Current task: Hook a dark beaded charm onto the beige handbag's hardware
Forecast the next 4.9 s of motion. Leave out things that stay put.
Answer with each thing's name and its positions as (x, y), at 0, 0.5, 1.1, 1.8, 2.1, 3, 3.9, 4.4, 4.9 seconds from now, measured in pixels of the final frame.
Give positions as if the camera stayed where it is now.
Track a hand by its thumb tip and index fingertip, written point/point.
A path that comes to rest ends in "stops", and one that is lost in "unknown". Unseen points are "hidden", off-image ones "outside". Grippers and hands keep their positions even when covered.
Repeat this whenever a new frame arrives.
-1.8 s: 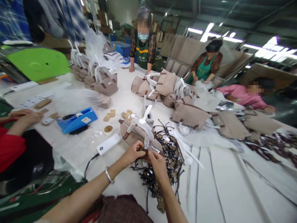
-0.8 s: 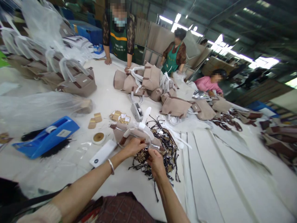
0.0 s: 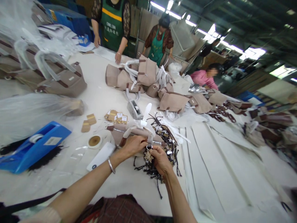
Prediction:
dark beaded charm: (148, 157) (150, 156) (149, 153) (149, 154) (149, 155) (146, 156) (144, 154) (143, 153) (141, 154)
right hand: (150, 150)/(152, 149) (150, 147)/(152, 149) (147, 147)/(149, 144) (151, 149)/(149, 144) (151, 149)/(148, 144) (147, 148)/(148, 151) (149, 147)/(147, 153) (148, 147)/(147, 147) (147, 149)/(148, 151)

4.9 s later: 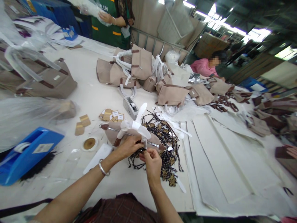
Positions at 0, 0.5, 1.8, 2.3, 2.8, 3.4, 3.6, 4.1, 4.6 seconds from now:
dark beaded charm: (139, 155) (138, 156) (141, 156) (135, 161) (141, 168) (138, 169) (139, 164) stops
left hand: (143, 144)/(144, 145) (143, 145)/(144, 146) (144, 149)/(146, 150) (144, 149)/(145, 151) (144, 148)/(144, 150) (142, 146)/(144, 146) (143, 147)/(143, 147) stops

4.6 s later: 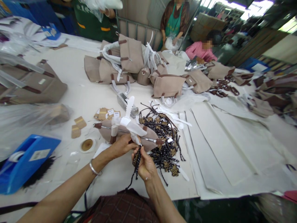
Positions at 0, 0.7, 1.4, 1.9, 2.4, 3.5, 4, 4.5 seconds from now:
beige handbag with wrapped handles: (128, 134) (129, 134) (129, 134) (128, 134) hidden hidden (126, 139) (111, 169)
dark beaded charm: (137, 161) (141, 159) (140, 158) (141, 161) (145, 161) hidden (138, 178) (176, 184)

